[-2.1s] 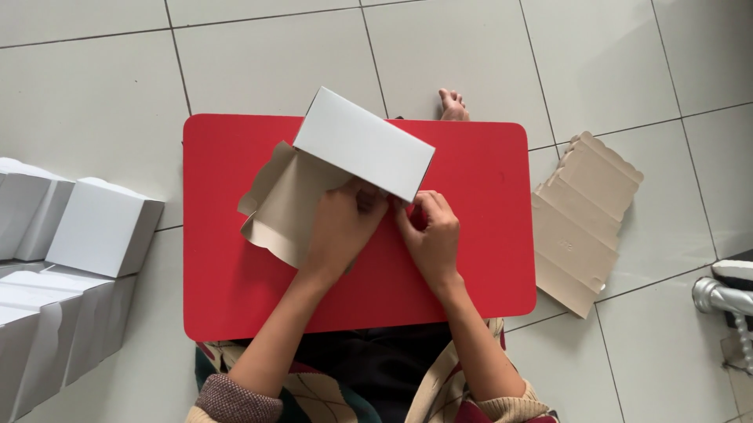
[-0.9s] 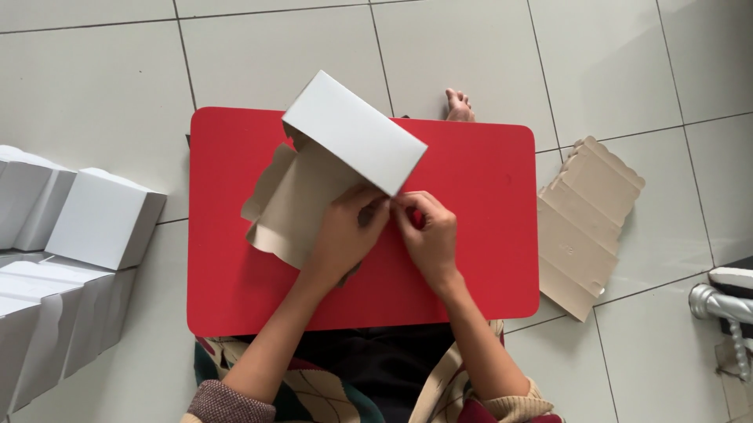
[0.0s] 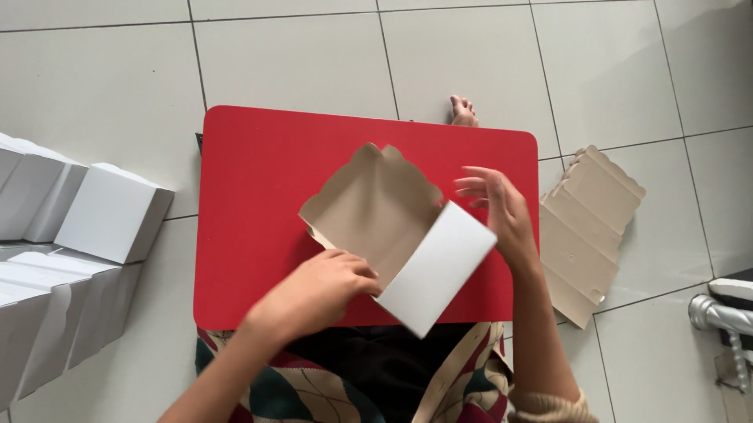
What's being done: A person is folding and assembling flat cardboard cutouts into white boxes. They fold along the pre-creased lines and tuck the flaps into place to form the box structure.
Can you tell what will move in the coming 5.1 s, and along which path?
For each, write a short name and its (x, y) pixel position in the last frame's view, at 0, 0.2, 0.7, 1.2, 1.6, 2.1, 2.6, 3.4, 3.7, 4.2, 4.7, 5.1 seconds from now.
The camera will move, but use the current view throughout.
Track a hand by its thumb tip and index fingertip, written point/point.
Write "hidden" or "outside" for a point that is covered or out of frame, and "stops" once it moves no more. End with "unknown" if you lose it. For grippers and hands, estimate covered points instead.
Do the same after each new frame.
white cardboard box with scalloped lid: (398, 239) (403, 244) (396, 219) (381, 214) (382, 207) (374, 192) (366, 191) (401, 216) (425, 183) (418, 195) (430, 200) (435, 197)
left hand: (350, 287)/(369, 291) (342, 256)/(379, 251) (391, 159)/(399, 134) (435, 250)/(431, 237) (438, 252)/(437, 239) (426, 249)/(426, 238) (432, 267)/(429, 251) (333, 268)/(330, 271) (339, 245)/(349, 224) (378, 285)/(386, 264) (399, 288)/(414, 252) (408, 286)/(424, 257)
right hand: (495, 172)/(462, 167) (431, 167)/(422, 167) (464, 162)/(466, 157) (460, 230)/(464, 230) (464, 247)/(462, 247) (439, 252)/(451, 252) (418, 255)/(441, 262) (500, 189)/(470, 211) (401, 253)/(397, 246) (394, 280)/(390, 268) (427, 279)/(426, 281) (428, 274)/(427, 276)

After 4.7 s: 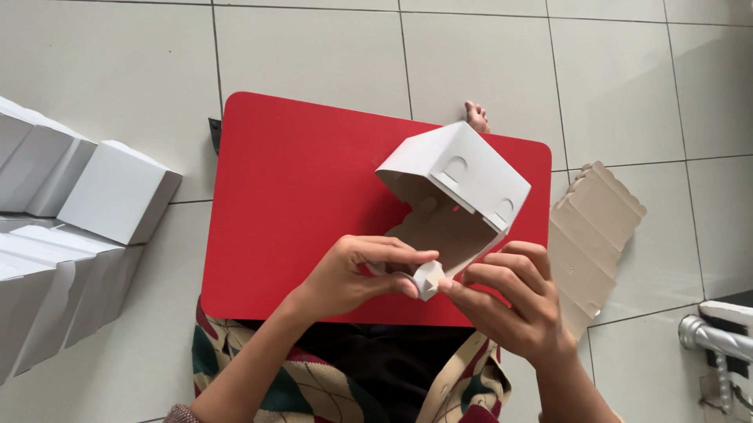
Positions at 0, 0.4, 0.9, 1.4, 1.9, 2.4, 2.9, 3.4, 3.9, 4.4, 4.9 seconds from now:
white cardboard box with scalloped lid: (453, 203) (459, 201) (463, 200) (457, 193) (417, 157) (418, 192) (408, 199) (402, 210) stops
left hand: (415, 289)/(433, 254) (425, 288)/(444, 260) (425, 279)/(441, 259) (419, 280)/(420, 257) (434, 175)/(427, 179) (378, 192)/(372, 182) (337, 185)/(356, 166) (371, 274)/(380, 204) (379, 254)/(423, 197) (359, 257)/(418, 200) (412, 239)/(411, 193)
right hand: (445, 282)/(445, 284) (446, 277)/(446, 279) (448, 260)/(441, 261) (448, 255)/(448, 239) (492, 280)/(527, 172) (485, 187)/(484, 184) (471, 198)/(470, 173) (459, 253)/(473, 221) (435, 256)/(448, 243) (436, 253)/(446, 240) (482, 217)/(498, 178)

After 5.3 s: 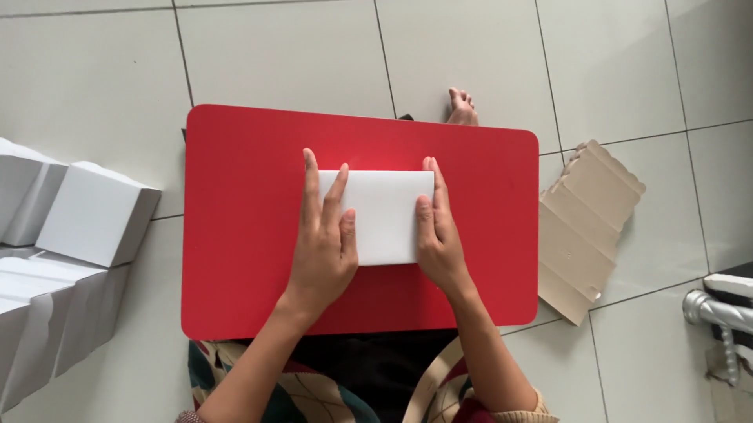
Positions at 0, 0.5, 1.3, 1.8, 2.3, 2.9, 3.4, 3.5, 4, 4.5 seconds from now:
white cardboard box with scalloped lid: (375, 217) (504, 229) (529, 161) (496, 151) (378, 116) hidden hidden hidden hidden hidden
flat brown cardboard cutout: (586, 230) (586, 230) (586, 230) (586, 230) (586, 230) (586, 230) (586, 230) (682, 237) (663, 227) (700, 221)
left hand: (351, 209)/(345, 163) (487, 227)/(494, 172) (531, 209)/(563, 160) (494, 194)/(525, 149) (500, 233)/(512, 189) (394, 209)/(391, 176) (567, 278)/(587, 260) (538, 287)/(573, 259) (537, 270)/(545, 260) (554, 265)/(547, 271)
right hand: (426, 198)/(435, 158) (550, 233)/(558, 203) (574, 161)/(580, 135) (546, 150)/(545, 134) (516, 234)/(543, 199) (474, 217)/(481, 189) (543, 308)/(577, 265) (546, 314)/(577, 268) (555, 310)/(576, 262) (627, 313)/(609, 285)

